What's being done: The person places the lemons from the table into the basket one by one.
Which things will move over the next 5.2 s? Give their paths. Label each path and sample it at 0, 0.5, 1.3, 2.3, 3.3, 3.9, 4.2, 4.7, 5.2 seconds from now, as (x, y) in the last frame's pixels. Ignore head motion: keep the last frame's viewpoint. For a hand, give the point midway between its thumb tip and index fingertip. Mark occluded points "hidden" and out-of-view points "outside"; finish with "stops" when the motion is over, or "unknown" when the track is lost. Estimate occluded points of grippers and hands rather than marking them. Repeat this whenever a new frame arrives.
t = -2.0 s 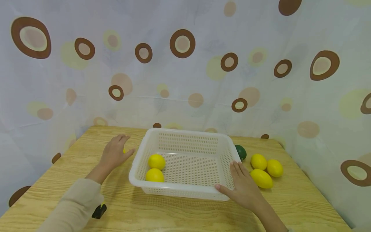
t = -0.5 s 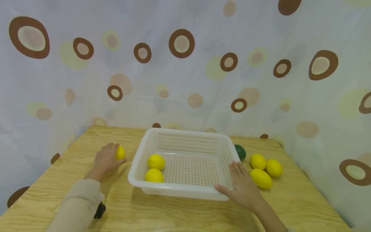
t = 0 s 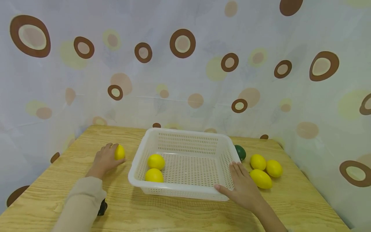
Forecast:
yellow lemon: (119, 153) (119, 152) (119, 152) (121, 154) (123, 149) (124, 145) (126, 143) (130, 140) (134, 137)
left hand: (128, 151) (129, 151) (128, 150) (131, 152) (132, 148) (133, 144) (134, 142) (138, 139) (143, 136)

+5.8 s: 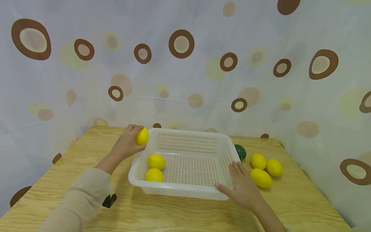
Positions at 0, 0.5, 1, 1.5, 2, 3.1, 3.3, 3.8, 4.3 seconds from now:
yellow lemon: (141, 136) (148, 138) (156, 143) (160, 148) (164, 153) (176, 164) stops
left hand: (150, 136) (157, 137) (164, 143) (169, 148) (173, 153) (175, 159) (173, 158) (167, 147) (158, 146)

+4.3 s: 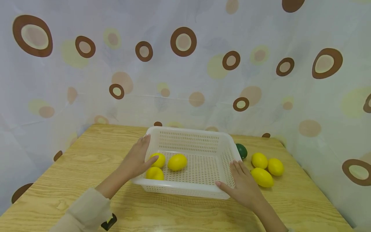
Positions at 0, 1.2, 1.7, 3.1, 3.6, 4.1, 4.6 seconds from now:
left hand: (159, 145) (163, 156) (164, 160) unknown

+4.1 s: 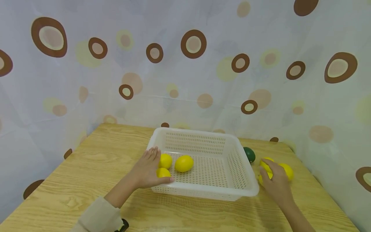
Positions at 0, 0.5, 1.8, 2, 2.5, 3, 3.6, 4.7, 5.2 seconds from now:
yellow lemon: (267, 180) (267, 180) (268, 181) (268, 181) (267, 180) (267, 180) (267, 179) (267, 174) (268, 168)
right hand: (262, 161) (269, 167) (272, 177) (272, 178) (269, 177) (266, 175) (267, 175) (268, 172) (269, 166)

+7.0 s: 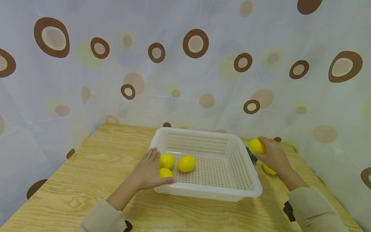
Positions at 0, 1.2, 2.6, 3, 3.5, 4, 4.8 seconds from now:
yellow lemon: (258, 147) (240, 146) (225, 168) (225, 177) (229, 183) stops
right hand: (258, 145) (240, 144) (225, 165) (224, 171) (225, 163) (233, 153) (245, 149)

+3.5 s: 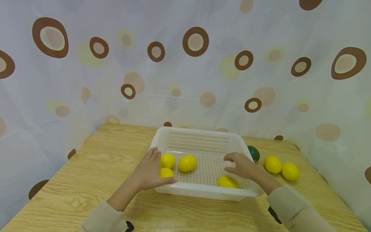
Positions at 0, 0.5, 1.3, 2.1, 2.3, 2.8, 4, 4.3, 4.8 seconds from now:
right hand: (226, 163) (235, 152) (246, 148) (259, 150) (261, 152) (267, 155) (280, 162) (284, 165) (288, 165)

